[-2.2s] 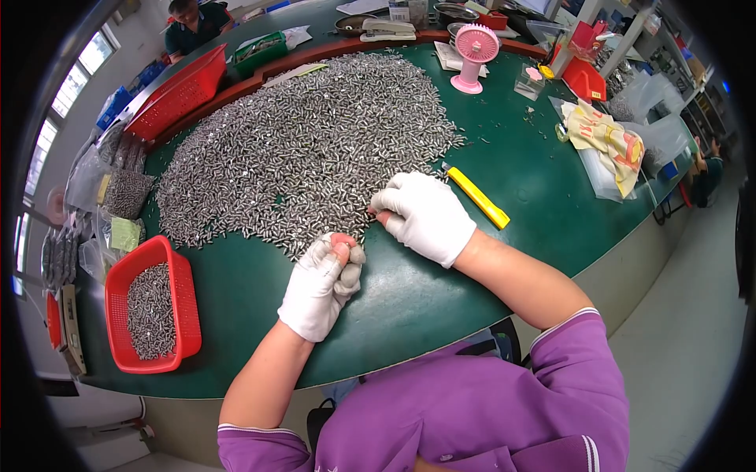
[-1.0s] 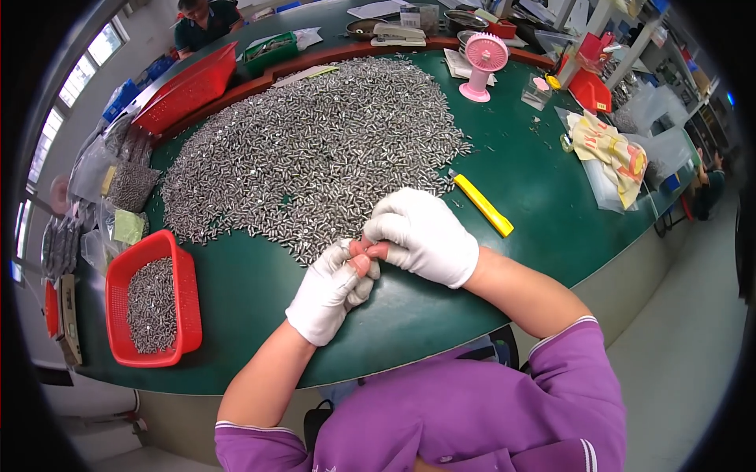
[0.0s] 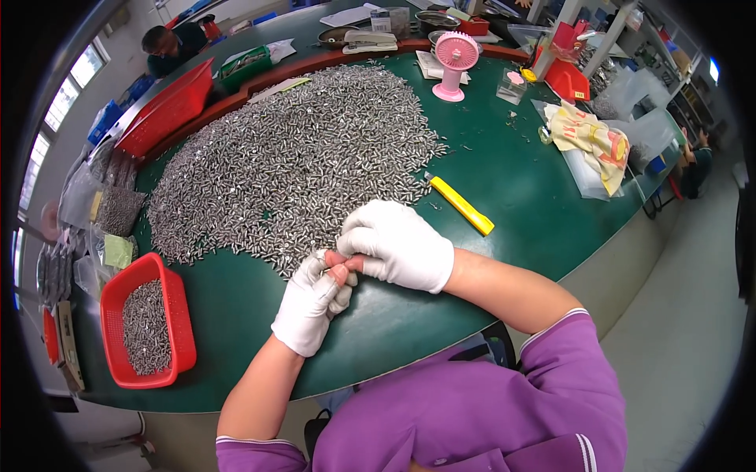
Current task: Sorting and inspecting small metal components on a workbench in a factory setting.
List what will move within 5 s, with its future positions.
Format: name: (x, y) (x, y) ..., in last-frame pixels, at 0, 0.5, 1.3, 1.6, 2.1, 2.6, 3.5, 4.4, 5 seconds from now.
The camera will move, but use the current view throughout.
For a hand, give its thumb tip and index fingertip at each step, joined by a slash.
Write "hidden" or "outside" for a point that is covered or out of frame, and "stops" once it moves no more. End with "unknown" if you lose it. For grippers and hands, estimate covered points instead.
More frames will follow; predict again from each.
handful of small metal pins: (341, 277) (322, 270) (319, 272) (335, 271) (330, 277) (325, 278) (321, 271) (339, 276) (322, 272)
left hand: (343, 265)/(346, 266) (307, 252)/(328, 256) (307, 249)/(321, 256) (335, 260)/(340, 251) (327, 255)/(341, 256) (318, 252)/(331, 258) (309, 248)/(327, 258) (341, 263)/(345, 262) (312, 250)/(327, 252)
right hand: (350, 268)/(350, 252) (360, 251)/(354, 243) (363, 250)/(362, 242) (348, 259)/(348, 249) (360, 233)/(356, 226) (357, 255)/(358, 247) (363, 239)/(358, 230) (349, 269)/(345, 256) (369, 222)/(363, 215)

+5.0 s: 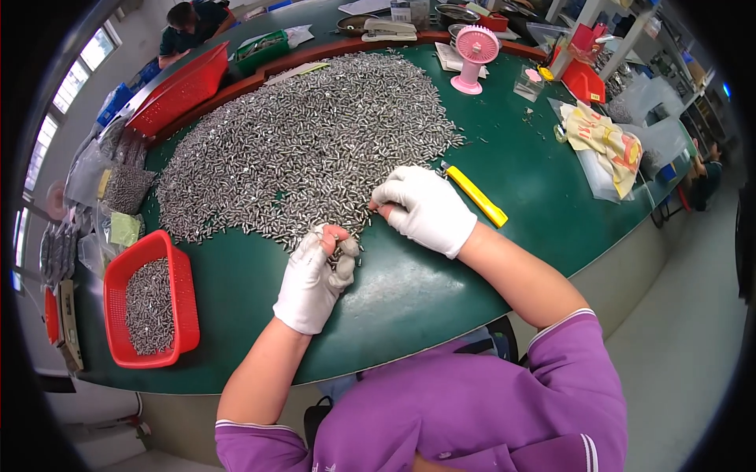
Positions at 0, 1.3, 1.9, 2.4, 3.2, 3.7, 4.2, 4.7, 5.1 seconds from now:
handful of small metal pins: (334, 255) (334, 252) (355, 254) (297, 316) (157, 421) (147, 471) outside hidden hidden
left hand: (326, 232)/(341, 235) (327, 229)/(341, 235) (369, 248)/(363, 245) (306, 307)/(296, 305) (150, 413)/(146, 412) (142, 469)/(140, 467) outside unknown
right hand: (384, 208)/(379, 200) (373, 230)/(373, 221) (370, 251)/(371, 238) (312, 305)/(310, 297) (158, 403)/(140, 397) (120, 441)/(117, 440) (117, 436)/(119, 432) (77, 402)/(76, 397) (68, 401)/(66, 395)

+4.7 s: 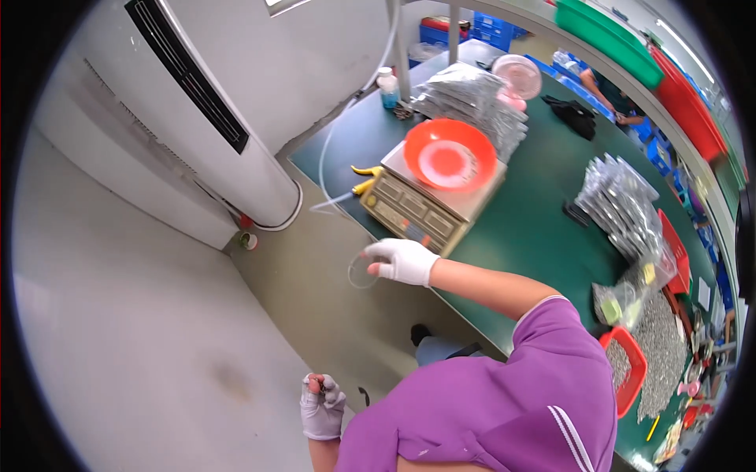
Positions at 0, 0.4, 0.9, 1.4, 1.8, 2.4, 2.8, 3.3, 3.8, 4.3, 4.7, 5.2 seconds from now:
handful of small metal pins: (321, 393) (233, 318) (189, 234) (194, 181) (202, 170) stops
left hand: (306, 380)/(316, 380) (225, 307)/(231, 307) (185, 228)/(189, 229) (194, 175)/(195, 176) (202, 165)/(205, 167) stops
right hand: (374, 270)/(368, 255) (261, 182)/(261, 170) (223, 136)/(225, 127) (219, 128)/(221, 118) (225, 125)/(223, 117) (224, 129)/(222, 117) stops

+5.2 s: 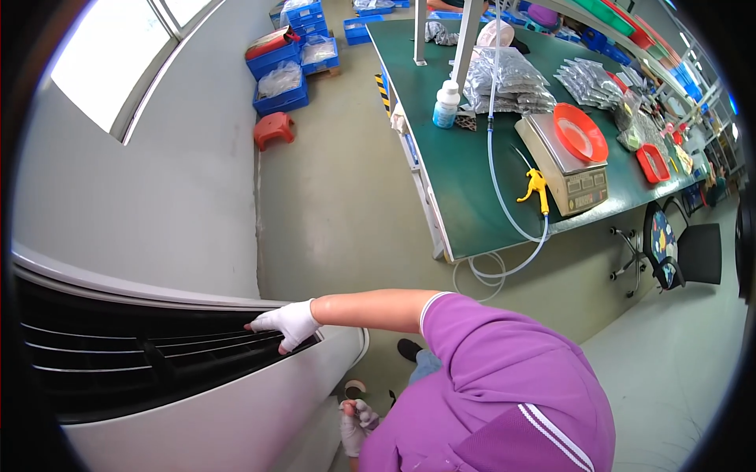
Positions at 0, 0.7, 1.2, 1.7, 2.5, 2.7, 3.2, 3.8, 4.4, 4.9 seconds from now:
handful of small metal pins: (356, 413) (356, 415) (355, 414) (354, 413) (426, 370) (490, 350) (583, 317) (636, 270) (668, 219) (675, 191)
black air conditioner louver slats: (219, 345) (218, 345) (222, 344) (224, 339) (229, 326) (229, 326) (229, 326) hidden hidden hidden
right hand: (285, 349)/(248, 326) (284, 353)/(241, 323) (289, 351)/(242, 324) (300, 348)/(256, 319) (469, 366)/(457, 359) (508, 354)/(499, 347) (576, 326)/(568, 334) (615, 306)/(610, 304) (641, 306)/(637, 307) (675, 201)/(672, 199)

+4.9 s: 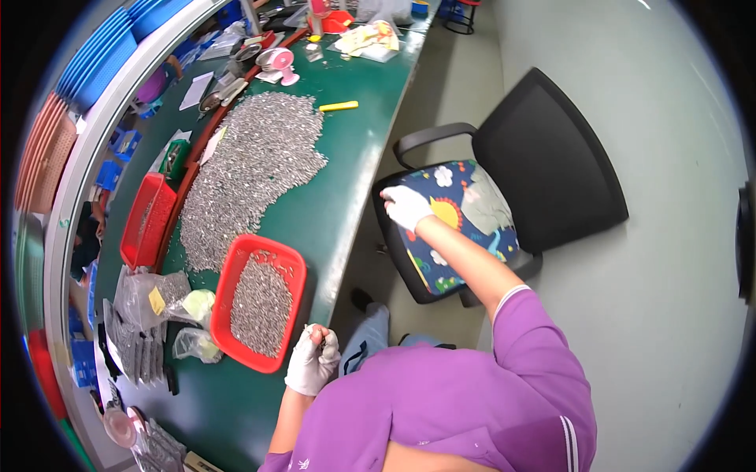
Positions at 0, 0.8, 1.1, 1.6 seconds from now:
handful of small metal pins: (320, 347) (220, 276) (237, 251) (311, 205)
left hand: (314, 329)/(322, 333) (210, 271)/(221, 275) (228, 249)/(241, 250) (299, 204)/(307, 199)
right hand: (388, 202)/(384, 196) (358, 153)/(357, 150) (374, 155)/(366, 155) (373, 150)/(364, 152)

